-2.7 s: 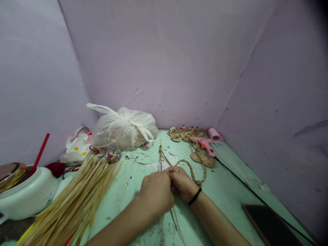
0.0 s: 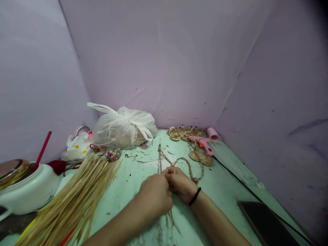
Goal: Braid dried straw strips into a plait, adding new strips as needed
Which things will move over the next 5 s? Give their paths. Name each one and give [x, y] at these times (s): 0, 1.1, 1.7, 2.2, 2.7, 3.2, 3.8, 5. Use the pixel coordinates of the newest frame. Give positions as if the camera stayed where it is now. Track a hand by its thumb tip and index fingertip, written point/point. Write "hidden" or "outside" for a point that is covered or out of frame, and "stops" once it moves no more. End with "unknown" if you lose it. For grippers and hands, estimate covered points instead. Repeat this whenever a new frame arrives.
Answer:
braided straw plait: [160, 169] [160, 174] [160, 173] [159, 173] [160, 174] [160, 171] [160, 175] [159, 176]
left hand: [164, 185]/[163, 190] [160, 181]/[158, 181] [159, 181]/[155, 181] [161, 181]/[156, 183] [156, 181]/[157, 185] [163, 185]/[162, 189] [161, 183]/[157, 186] [160, 181]/[156, 182]
right hand: [163, 179]/[164, 179] [165, 181]/[163, 182] [165, 193]/[160, 199] [163, 180]/[162, 179] [164, 181]/[166, 184] [163, 182]/[163, 180] [163, 180]/[161, 182] [161, 180]/[163, 184]

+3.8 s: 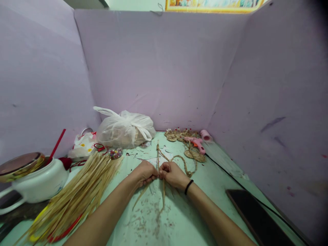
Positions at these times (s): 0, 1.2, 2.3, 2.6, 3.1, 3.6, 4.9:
right hand: [161, 173]/[159, 175] [159, 172]/[161, 174] [162, 177]/[163, 177] [161, 177]/[162, 177] [164, 177]/[165, 180] [161, 180]/[161, 185] [159, 177]/[160, 178]

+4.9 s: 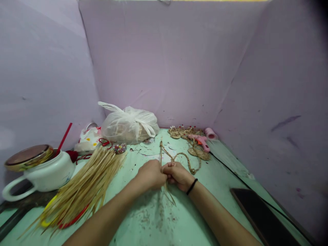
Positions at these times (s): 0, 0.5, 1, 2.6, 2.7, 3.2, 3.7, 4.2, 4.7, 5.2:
right hand: [163, 173]/[164, 173] [162, 174]/[162, 174] [166, 176]/[166, 181] [164, 176]/[164, 175] [164, 175]/[164, 174] [165, 177]/[164, 176] [169, 179]/[167, 185] [168, 168]/[168, 168] [164, 176]/[165, 178] [163, 176]/[166, 176]

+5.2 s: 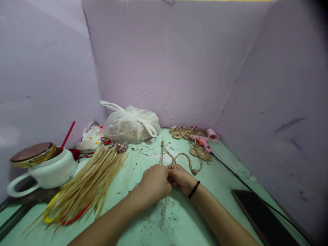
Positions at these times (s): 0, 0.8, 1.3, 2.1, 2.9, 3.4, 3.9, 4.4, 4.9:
braided straw plait: [161, 162] [162, 168] [161, 167] [163, 169] hidden hidden [158, 170] [162, 167] [163, 168]
dried straw strip: hidden hidden hidden hidden hidden [126, 164] [175, 182] [175, 192] [179, 196]
left hand: [165, 181]/[164, 182] [161, 176]/[163, 179] [162, 178]/[159, 178] [164, 176]/[159, 175] unknown

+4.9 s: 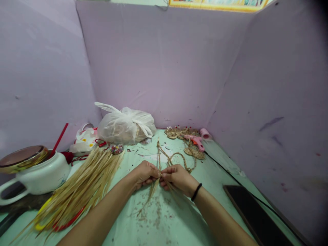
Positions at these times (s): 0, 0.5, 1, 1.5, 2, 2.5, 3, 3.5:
dried straw strip: [174, 195] [175, 192] [176, 195] [177, 197] [184, 203] [180, 200] [182, 205] [185, 211]
left hand: [160, 176]/[158, 177] [158, 177]/[157, 178] [157, 178]/[156, 180] [154, 175]/[151, 179] [161, 187]/[161, 187] [158, 173]/[159, 176] [157, 179]/[155, 179] [158, 176]/[157, 177]

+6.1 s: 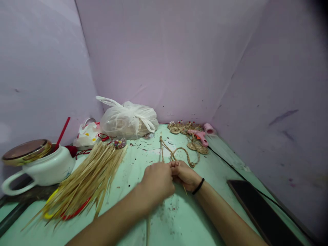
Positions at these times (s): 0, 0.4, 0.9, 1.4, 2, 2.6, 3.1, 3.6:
dried straw strip: [149, 226] [155, 211] [146, 209] [147, 210] [146, 211] [147, 209] hidden hidden
dried straw strip: hidden hidden hidden hidden hidden hidden [125, 164] [132, 162]
right hand: [165, 173]/[165, 170] [163, 172]/[164, 170] [170, 174]/[169, 175] [168, 181]/[165, 185] [165, 174]/[167, 176] [179, 159]/[179, 158] [123, 148]/[126, 148] [133, 134]/[135, 135]

